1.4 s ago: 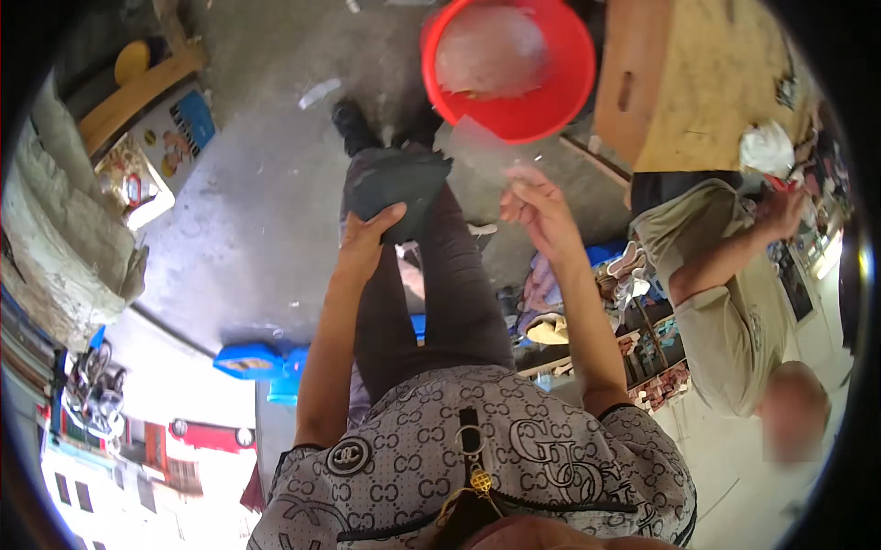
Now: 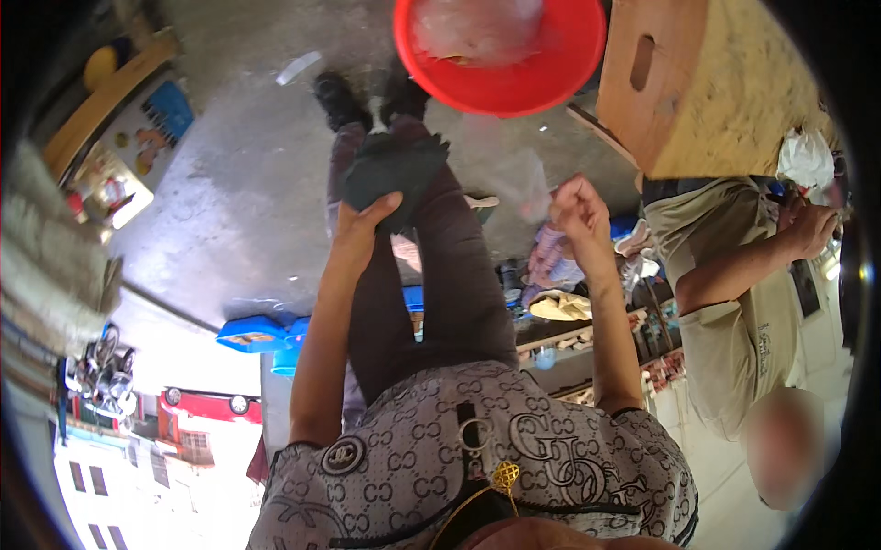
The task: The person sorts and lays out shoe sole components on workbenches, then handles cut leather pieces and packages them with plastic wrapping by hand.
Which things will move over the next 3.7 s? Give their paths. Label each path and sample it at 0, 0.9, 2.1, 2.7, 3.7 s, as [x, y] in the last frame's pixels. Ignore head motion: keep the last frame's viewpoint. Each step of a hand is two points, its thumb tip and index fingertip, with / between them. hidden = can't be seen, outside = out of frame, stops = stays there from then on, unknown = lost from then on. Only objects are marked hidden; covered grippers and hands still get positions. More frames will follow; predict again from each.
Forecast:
stack of dark leather pieces: [394, 176] [582, 446] [586, 441] [650, 471] [639, 495]
clear plastic wrapper: [515, 179] [576, 496] outside [682, 537] [651, 494]
left hand: [396, 198]/[384, 167] outside/[600, 349] outside/[653, 337] unknown
right hand: [556, 214]/[560, 209] [695, 517]/[722, 498] unknown

